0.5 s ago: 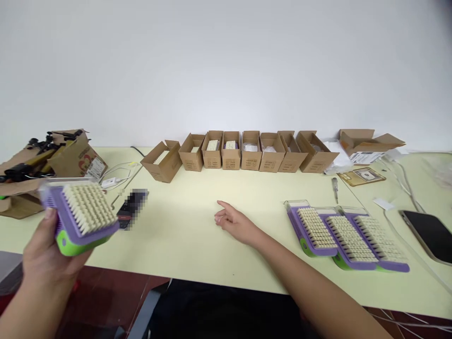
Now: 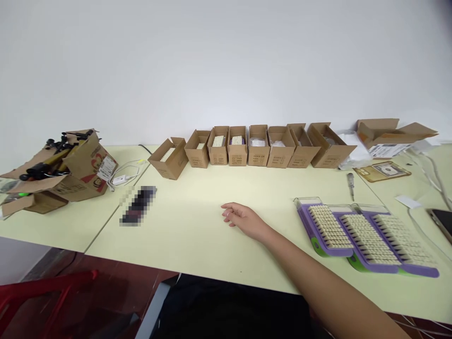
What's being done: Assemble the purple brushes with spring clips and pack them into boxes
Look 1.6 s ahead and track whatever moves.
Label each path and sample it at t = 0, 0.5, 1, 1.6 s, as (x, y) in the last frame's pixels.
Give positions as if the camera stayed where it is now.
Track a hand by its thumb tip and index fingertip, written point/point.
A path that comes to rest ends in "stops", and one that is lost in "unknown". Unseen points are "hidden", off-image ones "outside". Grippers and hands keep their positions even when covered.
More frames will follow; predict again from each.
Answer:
purple and green brush: hidden hidden (258, 142) (253, 127)
right hand: (224, 213)/(221, 210) (221, 214)/(219, 205) (252, 149)/(263, 139) (250, 124)/(261, 120)

